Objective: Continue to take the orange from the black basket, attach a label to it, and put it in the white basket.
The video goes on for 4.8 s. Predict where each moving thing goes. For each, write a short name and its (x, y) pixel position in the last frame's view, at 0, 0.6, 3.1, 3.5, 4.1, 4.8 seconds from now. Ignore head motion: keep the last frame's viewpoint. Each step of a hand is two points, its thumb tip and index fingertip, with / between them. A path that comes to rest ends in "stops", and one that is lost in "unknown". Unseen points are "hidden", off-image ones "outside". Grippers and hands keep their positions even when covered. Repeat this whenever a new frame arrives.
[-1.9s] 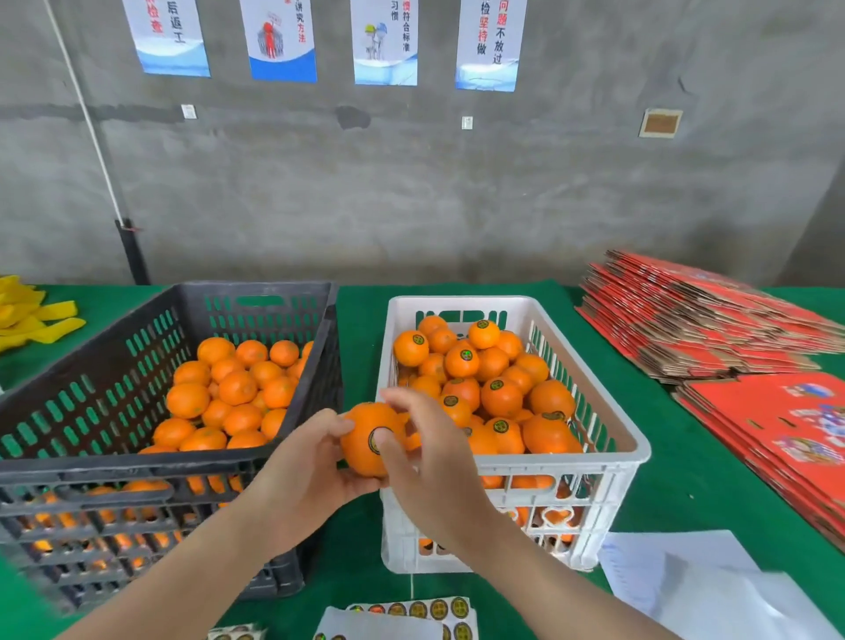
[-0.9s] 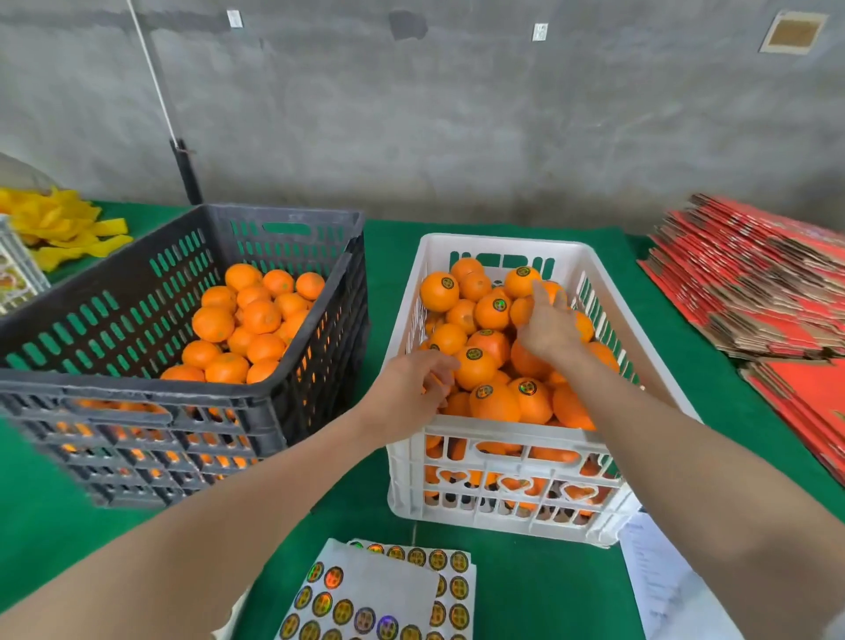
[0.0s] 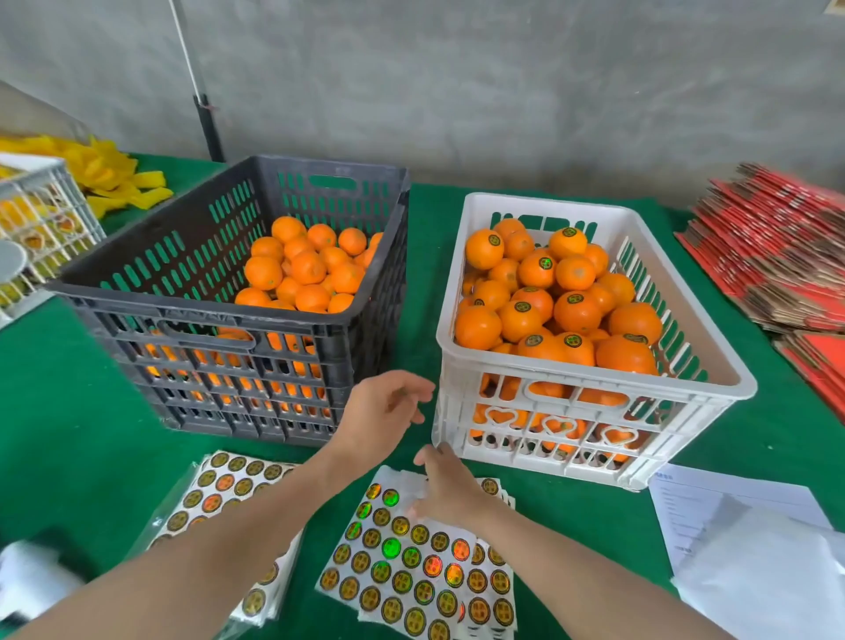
orange: hidden hidden (244, 287) (261, 263) (297, 214) (416, 275)
sheet of round stickers: (400, 557) (416, 524) (447, 484) stops
round sticker: hidden hidden (306, 244) (309, 232) (360, 238) (441, 275)
left hand: (400, 394)/(431, 390) (393, 475)/(389, 427) unknown
right hand: (409, 507)/(416, 461) (434, 461)/(422, 441) (322, 275)/(298, 236) (315, 264)/(299, 223) (347, 226)/(339, 230) (425, 265)/(439, 266)

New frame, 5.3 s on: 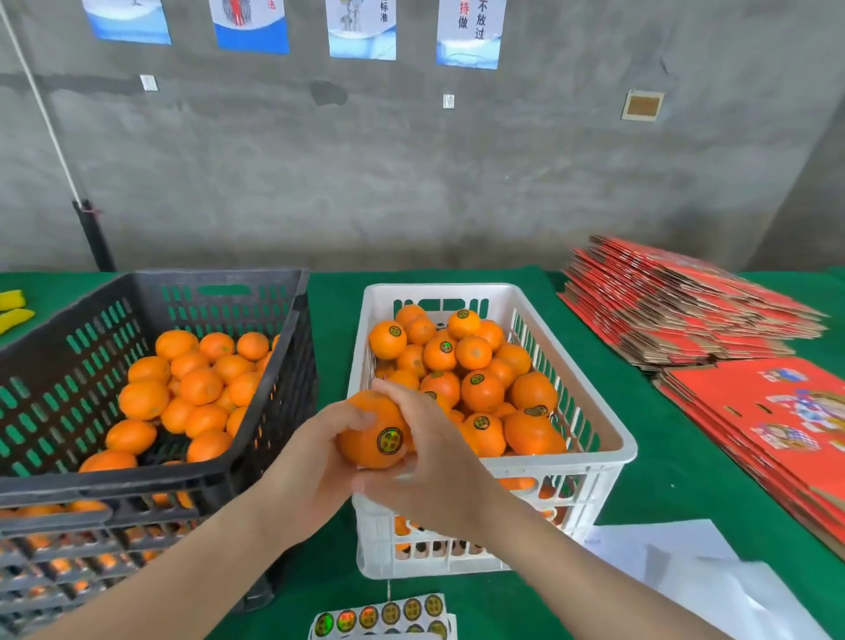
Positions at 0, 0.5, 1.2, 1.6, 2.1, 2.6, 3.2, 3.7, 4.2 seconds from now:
orange: (372, 430) (506, 340) stops
sheet of round stickers: (380, 620) (380, 620) (380, 620) outside outside outside outside (393, 624) (393, 624)
round sticker: (389, 441) (449, 378) (499, 324) stops
round sticker: hidden hidden hidden hidden outside outside outside (298, 530) (171, 355)
left hand: (383, 425)/(406, 401) (408, 415)/(427, 397) (419, 426)/(425, 418) (373, 488)/(383, 461) (337, 628)/(322, 639) (330, 636)/(339, 633) (334, 617)/(351, 624) (332, 548)/(329, 561) (154, 364)/(184, 360)
right hand: (359, 472)/(367, 381) (502, 359)/(509, 318) (439, 385)/(427, 381) outside/(409, 625) (414, 611)/(395, 571) (338, 630)/(339, 627) outside (304, 530)/(309, 542) (194, 366)/(181, 355)

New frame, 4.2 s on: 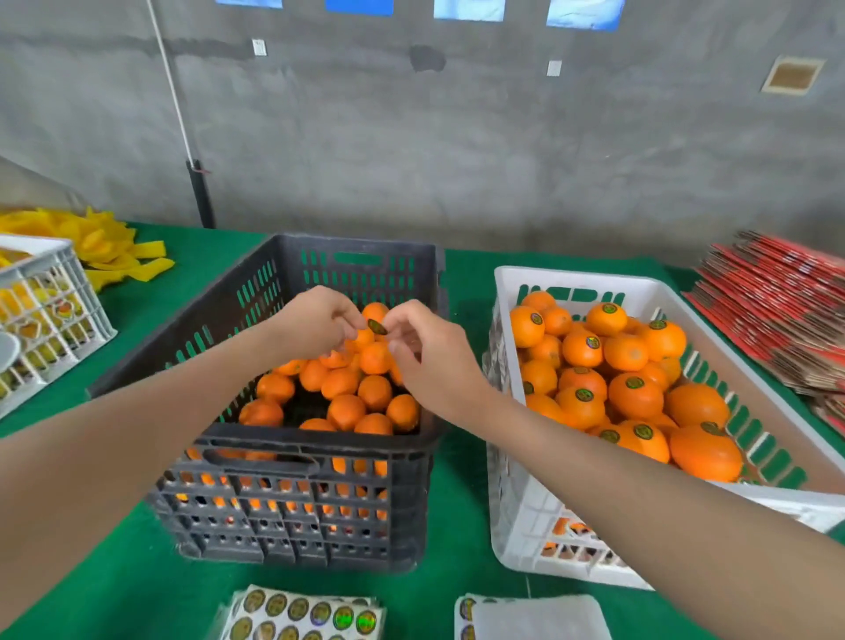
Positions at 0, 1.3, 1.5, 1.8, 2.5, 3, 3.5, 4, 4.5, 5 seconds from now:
orange: hidden (387, 298) (435, 328) (502, 359) (614, 413) (558, 359) (535, 373) stops
sheet of round stickers: (539, 620) (539, 620) (539, 620) (539, 620) (539, 620) (539, 620) (539, 620) outside outside outside
round sticker: (376, 326) (429, 298) (460, 329) (525, 366) (635, 416) (562, 348) hidden hidden hidden hidden
left hand: (337, 329)/(362, 329) (386, 279)/(381, 270) (440, 327)/(443, 282) (512, 364)/(512, 307) (623, 397)/(637, 383) (530, 407)/(543, 396) (535, 428)/(552, 422) (483, 562)/(491, 544) (500, 614)/(494, 613) (490, 615)/(498, 624)
right hand: (397, 340)/(384, 327) (430, 291)/(426, 300) (461, 321)/(461, 331) (523, 357)/(537, 372) (583, 443)/(599, 368) (548, 376)/(560, 332) (598, 393)/(587, 389) (512, 611)/(528, 592) (533, 574)/(525, 558) (506, 624)/(504, 619)

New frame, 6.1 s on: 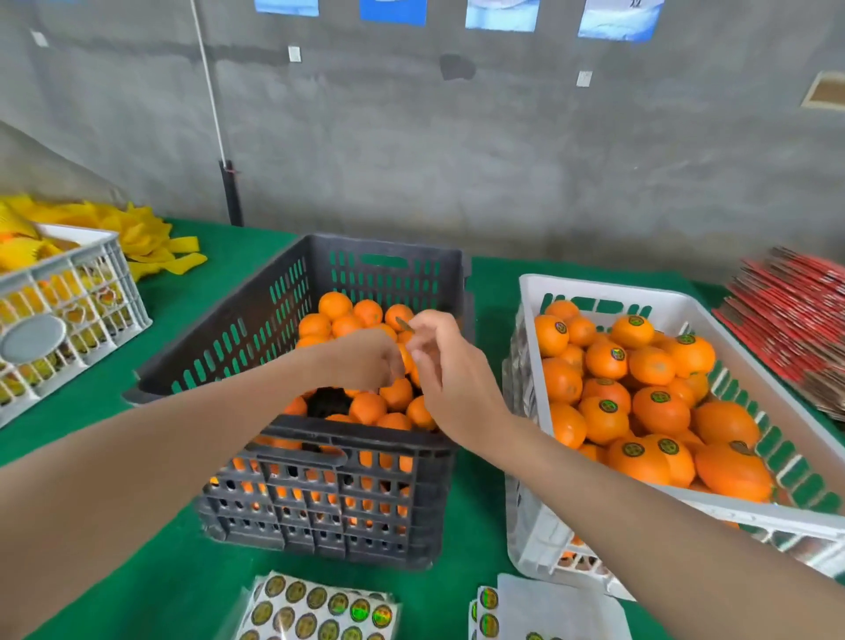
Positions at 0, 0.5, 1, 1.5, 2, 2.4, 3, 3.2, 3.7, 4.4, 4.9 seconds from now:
orange: hidden hidden (392, 348) (447, 335) (525, 371) (550, 386) (592, 406) (603, 415) (679, 392) (661, 417) (661, 417)
round sticker: (404, 325) (398, 331) (433, 320) (501, 344) (580, 381) (591, 397) (637, 421) (642, 424) (692, 386) (648, 417) (648, 417)
right hand: (416, 348)/(403, 325) (415, 359)/(399, 325) (436, 340)/(434, 324) (501, 341)/(489, 345) (575, 371)/(567, 378) (578, 385)/(587, 398) (608, 404)/(651, 341) (599, 413)/(604, 360) (660, 408)/(667, 361) (493, 368)/(476, 342) (415, 380)/(397, 316)

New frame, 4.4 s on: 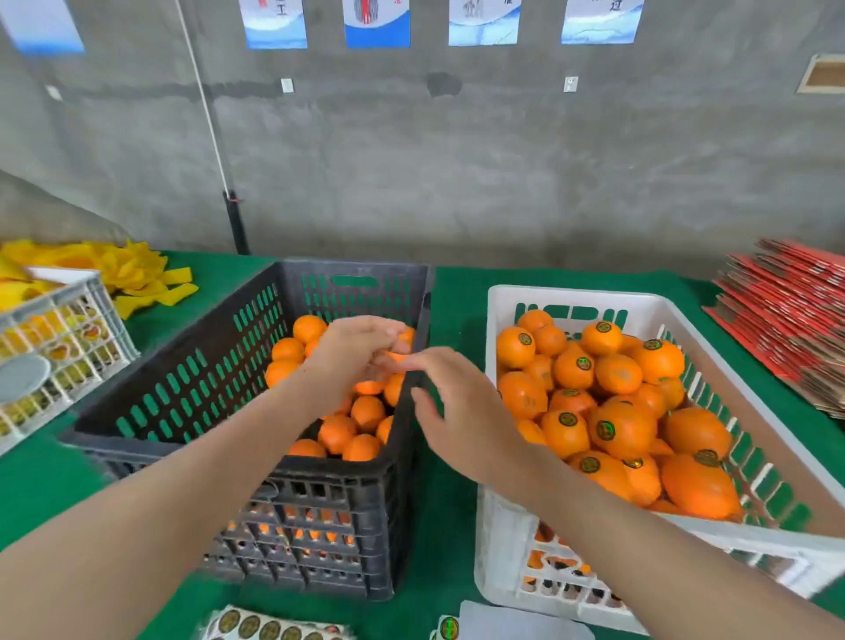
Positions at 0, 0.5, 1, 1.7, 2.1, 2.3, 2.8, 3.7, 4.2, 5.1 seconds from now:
orange: hidden hidden (356, 385) (456, 450) (429, 545) (425, 565) (473, 602) (449, 596) (451, 610) (477, 563)
sheet of round stickers: (524, 624) (524, 624) (524, 624) (524, 624) (524, 624) outside outside outside outside outside
round sticker: hidden hidden hidden hidden hidden hidden hidden outside outside (510, 626)
right hand: (417, 389)/(400, 364) (355, 404)/(335, 340) (364, 390)/(346, 338) (456, 500)/(467, 432) (490, 597)/(474, 580) (492, 632)/(483, 579) (491, 616)/(485, 573) outside outside (493, 610)/(510, 598)

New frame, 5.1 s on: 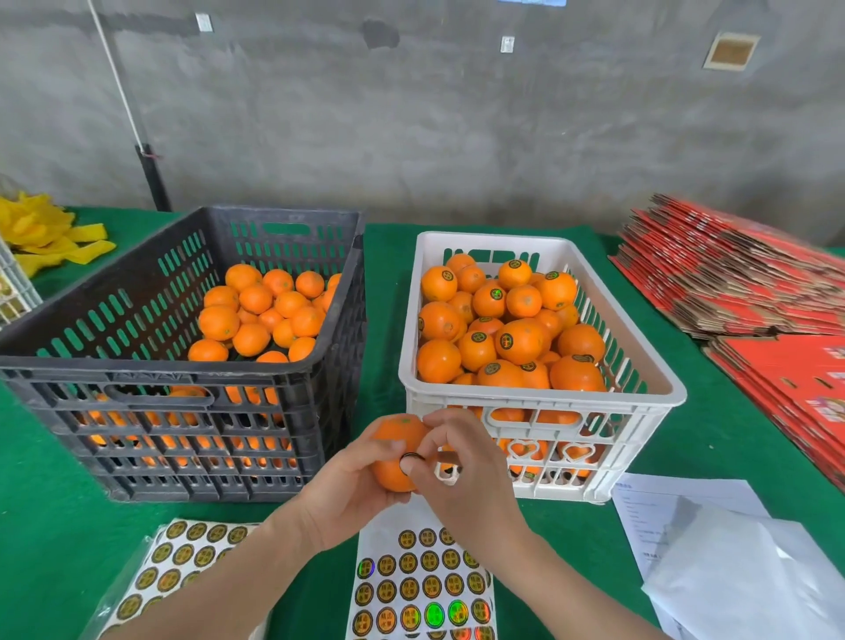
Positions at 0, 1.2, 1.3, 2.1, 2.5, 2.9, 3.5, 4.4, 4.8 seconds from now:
orange: (400, 451) (560, 337) (567, 333) stops
orange: hidden hidden hidden hidden hidden hidden hidden (278, 402) (290, 338)
sheet of round stickers: (420, 574) (420, 574) (420, 574) (418, 565) (367, 564) (342, 568) (354, 561) hidden hidden
round sticker: (411, 461) (558, 330) (565, 323) stops
round sticker: hidden hidden hidden hidden (422, 506) (402, 508) (380, 406) (299, 297) (272, 260)
left hand: (409, 457)/(424, 426) (417, 325)/(436, 333) (399, 333)/(419, 342) (428, 515)/(407, 470) (412, 497)/(412, 492) (398, 500)/(393, 484) (404, 470)/(401, 423) (273, 398)/(293, 380) (290, 329)/(304, 307)
right hand: (401, 460)/(414, 448) (542, 327)/(541, 313) (487, 417)/(481, 426) (438, 496)/(442, 491) (425, 507)/(416, 490) (406, 504)/(399, 493) (386, 406)/(380, 405) (281, 303)/(242, 245) (279, 270)/(269, 259)

